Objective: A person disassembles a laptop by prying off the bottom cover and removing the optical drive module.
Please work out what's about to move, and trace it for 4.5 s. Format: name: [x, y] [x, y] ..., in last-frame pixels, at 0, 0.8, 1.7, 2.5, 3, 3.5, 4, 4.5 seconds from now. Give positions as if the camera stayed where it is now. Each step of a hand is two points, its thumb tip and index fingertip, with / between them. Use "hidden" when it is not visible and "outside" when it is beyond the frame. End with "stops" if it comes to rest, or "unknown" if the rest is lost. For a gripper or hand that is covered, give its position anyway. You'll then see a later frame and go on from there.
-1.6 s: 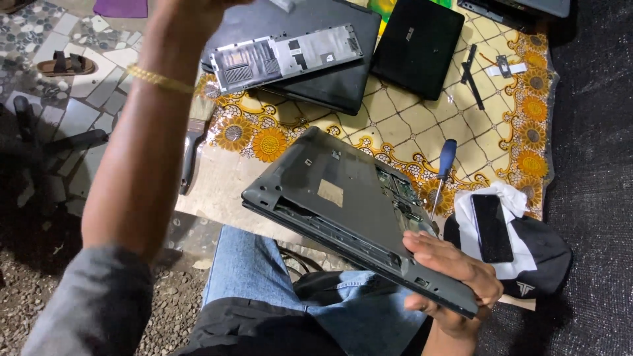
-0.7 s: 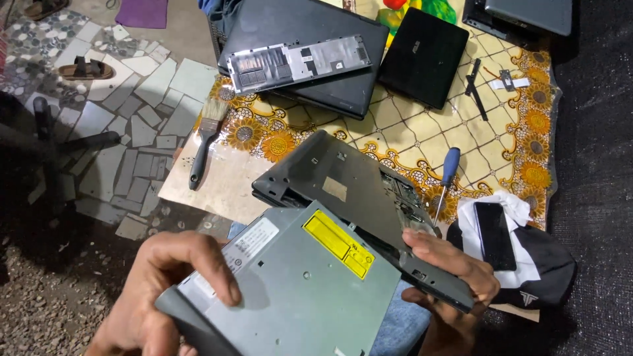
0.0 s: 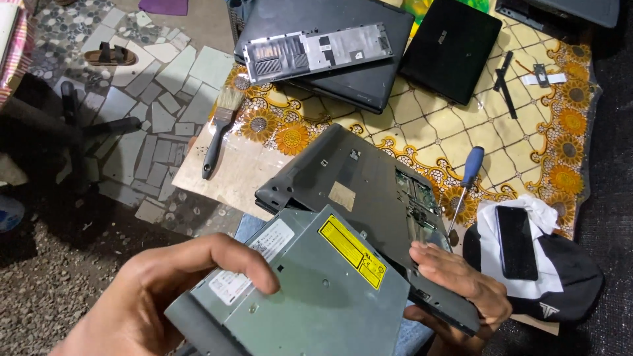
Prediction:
dark grey laptop: [371, 203] [383, 184] [385, 189] [384, 197] [392, 182] [398, 190] [388, 188] [380, 186]
silver optical drive with yellow label: [297, 295] [389, 226] [387, 270] [402, 266] [406, 257] [407, 269] [395, 261] [384, 250]
left hand: [236, 355]/[262, 297] [270, 176]/[325, 170] [333, 331]/[337, 244] [365, 328]/[378, 307] [333, 300]/[345, 284] [327, 310]/[340, 297] [359, 313]/[373, 300] [345, 286]/[362, 282]
right hand: [403, 319]/[422, 274] [461, 257]/[461, 229] [448, 286]/[453, 248] [431, 294]/[445, 256] [453, 271]/[468, 243] [448, 293]/[464, 244] [429, 292]/[447, 245] [422, 290]/[438, 249]

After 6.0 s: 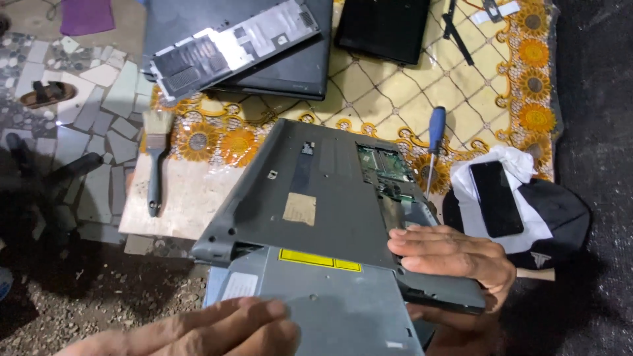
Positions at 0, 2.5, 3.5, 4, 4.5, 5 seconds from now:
dark grey laptop: [334, 203] [336, 178] [341, 185] [327, 188] [303, 218] [316, 202]
silver optical drive with yellow label: [316, 311] hidden [342, 225] hidden hidden hidden
right hand: [398, 321]/[410, 269] [411, 260]/[418, 205] [392, 284]/[414, 219] [386, 277]/[407, 226] [339, 316]/[361, 266] [337, 309]/[366, 263]

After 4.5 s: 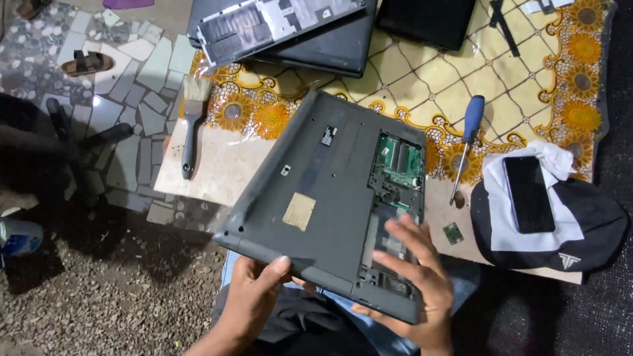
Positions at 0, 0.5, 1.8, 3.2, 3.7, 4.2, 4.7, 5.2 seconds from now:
dark grey laptop: [334, 198] [342, 185] [344, 180] stops
long grey access cover with foil lining: [280, 22] [280, 22] [280, 22] [342, 183] [311, 206] [288, 196] stops
left hand: [282, 265]/[296, 259] [291, 264]/[293, 271] [256, 143]/[262, 114] [296, 209]/[299, 192] [297, 271]/[321, 284] [275, 242]/[300, 256] stops
right hand: [356, 299]/[382, 253] [349, 296]/[380, 254] [355, 278]/[358, 270] unknown

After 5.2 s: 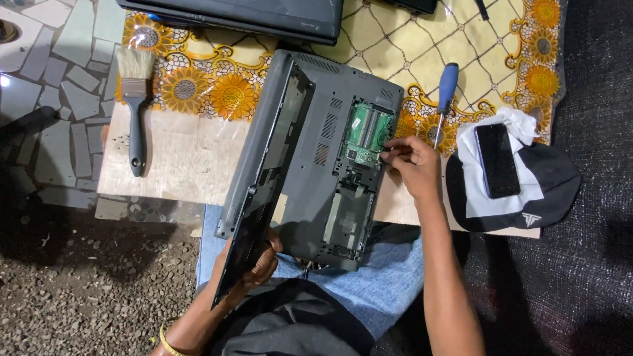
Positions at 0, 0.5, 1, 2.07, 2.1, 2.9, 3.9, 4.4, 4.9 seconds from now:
long grey access cover with foil lining: [263, 183] [308, 194] [348, 183] [309, 226] [303, 240] [366, 183] [356, 175] [354, 184] [372, 183]
left hand: [249, 232]/[280, 245] [271, 225]/[291, 248] [314, 208]/[310, 195] [238, 209]/[276, 193] [249, 213]/[281, 203] [346, 283]/[357, 234] [377, 204]/[387, 171] [327, 237]/[324, 195] [345, 243]/[344, 219]
right hand: [384, 157]/[387, 145] [390, 155]/[394, 148] [378, 154]/[385, 151] [470, 165]/[413, 147] [444, 193]/[399, 163] [365, 214]/[388, 187] [363, 220]/[376, 196] [360, 215]/[372, 197] [385, 211]/[387, 193]

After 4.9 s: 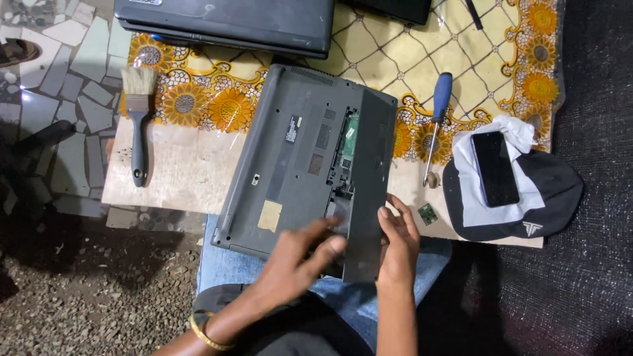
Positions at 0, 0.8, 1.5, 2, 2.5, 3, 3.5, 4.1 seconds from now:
long grey access cover with foil lining: [371, 186] [362, 195] [361, 198] [358, 187] [356, 187] [353, 180] [353, 188] [347, 178]
left hand: [340, 245]/[340, 221] [300, 227]/[301, 216] [290, 218]/[293, 212] [290, 218]/[295, 215] [289, 215]/[296, 215] [323, 205]/[326, 195] [356, 193]/[352, 153] [254, 183]/[244, 141]
right hand: [383, 214]/[386, 197] [372, 221]/[385, 208] [370, 220]/[383, 210] [365, 205]/[382, 198] [365, 205]/[381, 204] [365, 191]/[376, 203] [374, 133]/[393, 118] [391, 150]/[414, 125]

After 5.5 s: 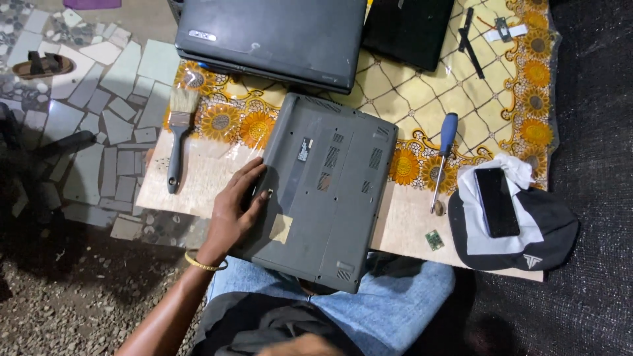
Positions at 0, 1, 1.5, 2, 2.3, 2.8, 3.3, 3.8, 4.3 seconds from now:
dark grey laptop: [316, 193] [316, 193] [316, 193] [319, 189] [316, 210] [295, 243] [265, 250] [305, 175] [353, 53]
long grey access cover with foil lining: [354, 203] [354, 203] [354, 203] [357, 204] [356, 226] [340, 265] [312, 269] hidden hidden
left hand: [268, 195]/[267, 165] [270, 192]/[273, 164] [269, 193]/[271, 167] [265, 192]/[267, 167] [238, 214]/[251, 186] [279, 336]/[289, 272] [251, 335]/[268, 309] [285, 171]/[280, 165] unknown

